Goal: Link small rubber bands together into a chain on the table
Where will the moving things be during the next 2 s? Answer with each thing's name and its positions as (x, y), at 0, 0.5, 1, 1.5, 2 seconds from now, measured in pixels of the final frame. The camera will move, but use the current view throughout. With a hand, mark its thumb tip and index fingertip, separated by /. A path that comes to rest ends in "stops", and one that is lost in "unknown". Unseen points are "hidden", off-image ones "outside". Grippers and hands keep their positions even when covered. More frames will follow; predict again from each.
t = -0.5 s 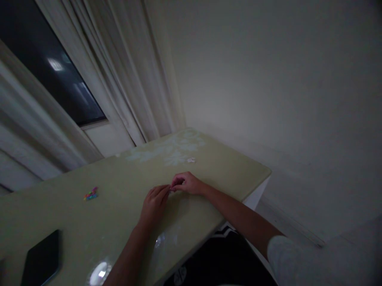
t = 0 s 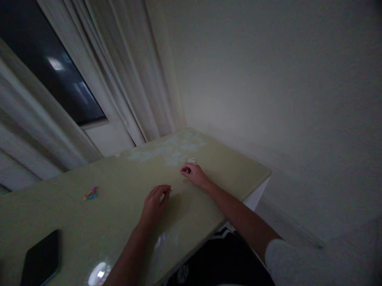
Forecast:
right hand: (180, 173)/(180, 173) (184, 181)/(183, 182) (169, 186)/(171, 186) (169, 191)/(167, 192) (173, 193)/(170, 192)

